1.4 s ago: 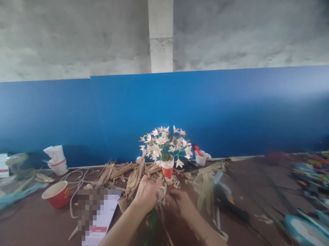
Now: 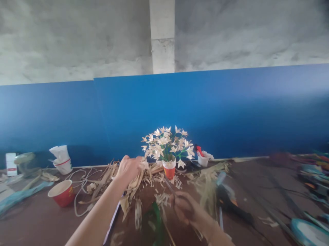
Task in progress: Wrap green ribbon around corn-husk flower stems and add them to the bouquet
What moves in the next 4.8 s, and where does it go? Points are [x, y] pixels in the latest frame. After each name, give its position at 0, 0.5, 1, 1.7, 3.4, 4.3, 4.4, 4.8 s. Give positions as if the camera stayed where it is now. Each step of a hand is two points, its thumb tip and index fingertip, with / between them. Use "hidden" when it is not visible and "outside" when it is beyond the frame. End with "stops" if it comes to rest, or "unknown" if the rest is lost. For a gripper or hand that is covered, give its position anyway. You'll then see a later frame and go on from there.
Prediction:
scissors: [172, 191] [174, 190] [176, 190] [171, 190] [179, 190] [176, 190] [175, 192] [163, 195]
pale corn-husk strip: [144, 165] [152, 180] [162, 197] [162, 194] hidden [155, 195] [156, 190] [155, 191]
left hand: [134, 167]/[141, 161] [159, 198]/[169, 186] [151, 194]/[159, 195] [150, 198]/[158, 201] unknown

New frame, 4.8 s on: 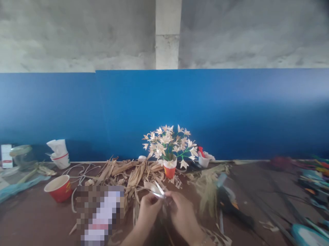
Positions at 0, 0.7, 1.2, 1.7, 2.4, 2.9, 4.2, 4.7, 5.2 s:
scissors: [163, 194] [169, 193] [166, 194] [168, 190] [175, 191] [164, 207] stops
pale corn-husk strip: [155, 190] [142, 185] [146, 181] [152, 182] [155, 189] [147, 184] stops
left hand: [166, 197]/[165, 204] [148, 184]/[146, 190] [157, 180]/[155, 182] [160, 181]/[158, 182] [163, 195]/[161, 201] [153, 188]/[151, 191] [153, 189]/[150, 189] [153, 189]/[149, 188] [153, 188]/[150, 186]
right hand: [171, 205]/[165, 195] [167, 202]/[166, 195] [159, 204]/[159, 208] [163, 200]/[163, 205] [167, 195]/[168, 195] [160, 210]/[157, 215] [157, 212]/[156, 217] [155, 214]/[154, 215] [156, 217]/[156, 217]

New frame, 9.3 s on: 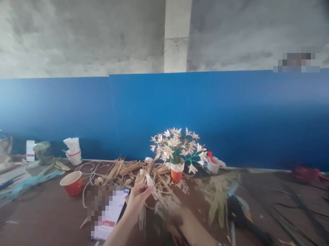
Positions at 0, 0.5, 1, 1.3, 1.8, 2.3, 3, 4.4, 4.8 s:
pale corn-husk strip: hidden hidden [150, 182] [150, 183] [151, 185] [152, 185] [152, 184] [155, 184] [156, 187]
right hand: [167, 226]/[168, 233] [169, 228]/[168, 232] [166, 225]/[166, 229] [166, 225]/[166, 229] [166, 225]/[163, 225] [165, 224]/[164, 226] [168, 228]/[169, 232] [168, 227]/[168, 224] [168, 226]/[168, 223]

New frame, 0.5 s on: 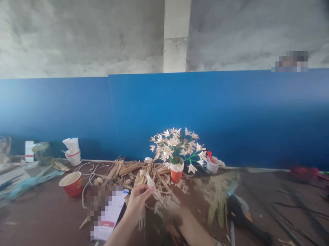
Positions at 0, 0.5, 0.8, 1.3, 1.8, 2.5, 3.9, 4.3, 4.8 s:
scissors: [165, 209] [165, 208] [165, 208] [165, 207] [165, 208] [166, 207] [167, 207] [167, 207] [178, 217]
pale corn-husk strip: hidden [150, 182] [150, 183] [151, 185] [152, 185] [152, 184] [155, 184] [156, 187] [156, 189]
right hand: [169, 228]/[168, 232] [166, 225]/[166, 229] [166, 225]/[166, 230] [165, 225]/[163, 225] [165, 224]/[163, 226] [167, 228]/[168, 232] [168, 228]/[167, 225] [168, 226]/[167, 223] [180, 227]/[179, 227]

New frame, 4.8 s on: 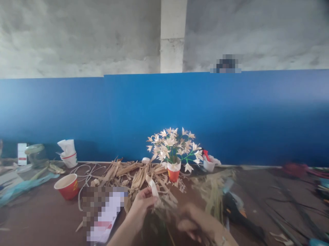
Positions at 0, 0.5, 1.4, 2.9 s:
scissors: [176, 216] [176, 196] [177, 193] [168, 199]
pale corn-husk strip: [154, 189] [164, 193] [157, 190] [153, 192]
left hand: [160, 198]/[158, 193] [166, 199]/[164, 207] [166, 198]/[161, 199] [158, 192]/[156, 194]
right hand: [177, 226]/[176, 226] [165, 207]/[167, 203] [169, 201]/[171, 198] [161, 212]/[160, 217]

